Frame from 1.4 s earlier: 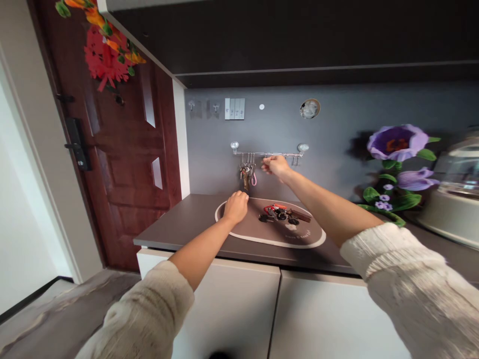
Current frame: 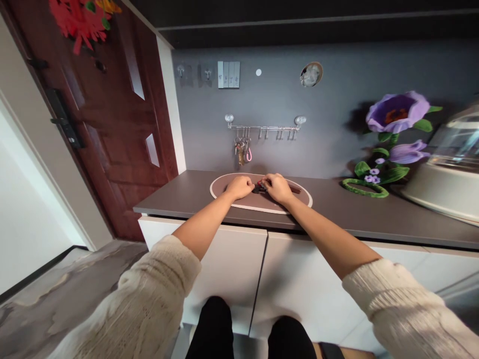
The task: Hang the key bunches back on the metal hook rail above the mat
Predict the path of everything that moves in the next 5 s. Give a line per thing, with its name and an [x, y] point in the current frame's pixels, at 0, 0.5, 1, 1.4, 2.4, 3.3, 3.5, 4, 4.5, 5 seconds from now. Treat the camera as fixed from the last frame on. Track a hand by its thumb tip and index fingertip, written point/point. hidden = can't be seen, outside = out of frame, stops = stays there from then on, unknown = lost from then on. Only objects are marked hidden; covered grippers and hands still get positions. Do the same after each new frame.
black-headed key on ring: [260, 186] [256, 188] [257, 186] [255, 184] [265, 169] [261, 142] [261, 143] stops
right hand: [264, 181]/[261, 183] [263, 182]/[260, 184] [260, 183]/[257, 183] [259, 181]/[258, 184] [269, 164]/[269, 168] [264, 139]/[261, 140] [264, 139]/[261, 141] [265, 142]/[262, 143] [265, 144]/[262, 147] [264, 147]/[263, 151]

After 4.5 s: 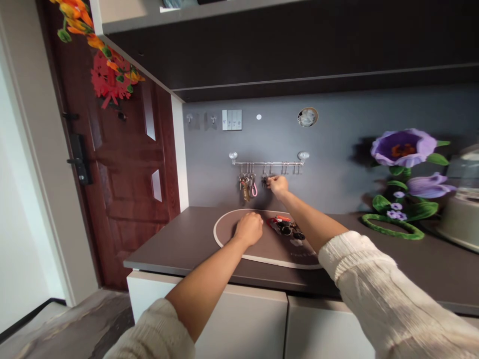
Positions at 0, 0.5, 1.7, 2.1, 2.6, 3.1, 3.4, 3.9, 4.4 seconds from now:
left hand: [260, 220]/[260, 224] [260, 220]/[260, 224] [269, 223]/[270, 226] [276, 223]/[274, 226] [267, 215]/[267, 218] [264, 206]/[267, 210] [267, 204]/[269, 206] [273, 203]/[273, 205] [278, 207]/[277, 209]
right hand: [268, 179]/[266, 182] [268, 183]/[268, 187] [290, 215]/[286, 216] [290, 215]/[285, 215] [288, 214]/[283, 215] [287, 214]/[283, 215] [286, 214]/[282, 215] [286, 212]/[281, 212] [282, 213]/[280, 216]

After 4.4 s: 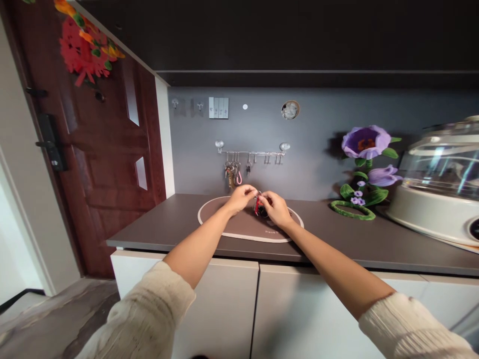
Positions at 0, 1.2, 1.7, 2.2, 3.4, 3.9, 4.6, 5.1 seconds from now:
key bunch with red tag: [257, 203] [263, 186] [256, 172] [256, 172] [255, 176] stops
left hand: [258, 191]/[258, 194] [246, 188]/[248, 195] [246, 189]/[247, 196] [244, 188]/[246, 195] [249, 194]/[250, 196] [252, 201]/[253, 203] [254, 206]/[253, 207] [254, 207]/[252, 208]
right hand: [261, 197]/[260, 200] [265, 174]/[265, 177] [258, 161]/[258, 162] [257, 162]/[256, 163] [261, 174]/[258, 174] [266, 196]/[264, 195] [269, 199]/[267, 198] [274, 197]/[274, 197]

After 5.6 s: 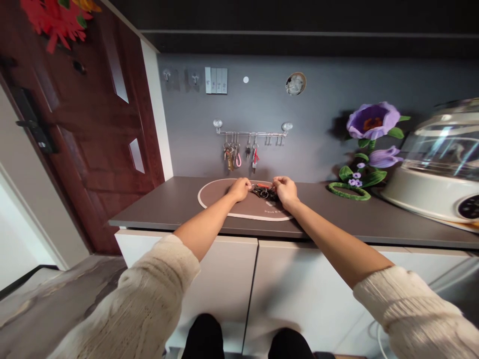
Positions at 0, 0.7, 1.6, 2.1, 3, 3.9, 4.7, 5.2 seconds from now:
silver and dark key bunch: [256, 189] [256, 187] [257, 182] [260, 181] [272, 167] [274, 153] [267, 156] [267, 157]
left hand: [249, 186]/[250, 189] [250, 181]/[251, 183] [254, 175]/[255, 176] [258, 174]/[258, 176] [258, 178]/[258, 179] [256, 179]/[257, 182] [255, 180]/[256, 181] [258, 183]/[259, 185]
right hand: [274, 181]/[273, 180] [272, 180]/[270, 180] [262, 181]/[261, 180] [264, 177]/[263, 179] [274, 161]/[276, 164] [276, 146]/[277, 146] [269, 150]/[270, 150] [273, 156]/[272, 155]

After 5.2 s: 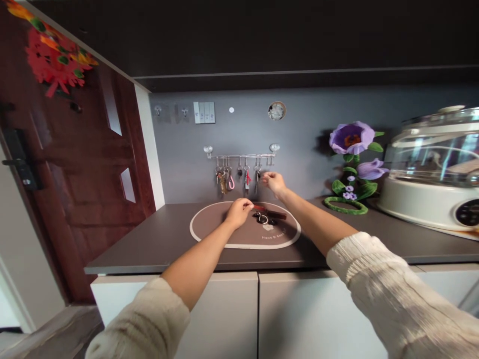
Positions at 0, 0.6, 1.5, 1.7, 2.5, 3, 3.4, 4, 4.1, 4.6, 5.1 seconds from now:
small black key bunch: [257, 216] [257, 216] [260, 218] [261, 218] [260, 217] [261, 212] [266, 198] [263, 170] [263, 169] [262, 170] [262, 172]
left hand: [252, 205]/[254, 208] [258, 215]/[260, 218] [257, 215]/[259, 217] [258, 215]/[260, 217] [259, 209]/[260, 212] [259, 206]/[259, 209] [254, 203]/[255, 207] [251, 202]/[253, 206] stops
right hand: [264, 176]/[263, 176] [269, 210]/[269, 212] [271, 216]/[270, 218] [270, 214]/[269, 215] [264, 210]/[263, 210] [265, 206]/[265, 209] [268, 193]/[269, 196] [266, 165]/[266, 167] [265, 164]/[264, 165] [264, 164]/[263, 164] [264, 167]/[263, 169]

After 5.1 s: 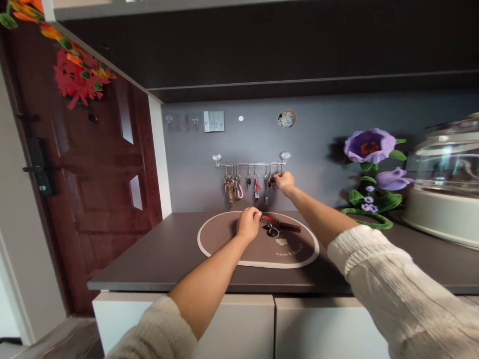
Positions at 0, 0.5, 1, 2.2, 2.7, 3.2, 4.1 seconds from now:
black key bunch with large ring: [272, 230] [272, 230] [272, 230] [269, 226] [267, 223] [269, 221] [279, 210]
left hand: [259, 213]/[261, 217] [257, 215]/[259, 216] [263, 222]/[267, 221] [265, 221]/[267, 223] [265, 216]/[263, 217] [269, 217]/[266, 218] [270, 218]/[269, 220]
right hand: [274, 176]/[272, 178] [279, 185]/[276, 186] [280, 214]/[277, 213] [274, 221]/[271, 219] [272, 220]/[269, 221] [272, 219]/[272, 221] [286, 202]/[284, 205]

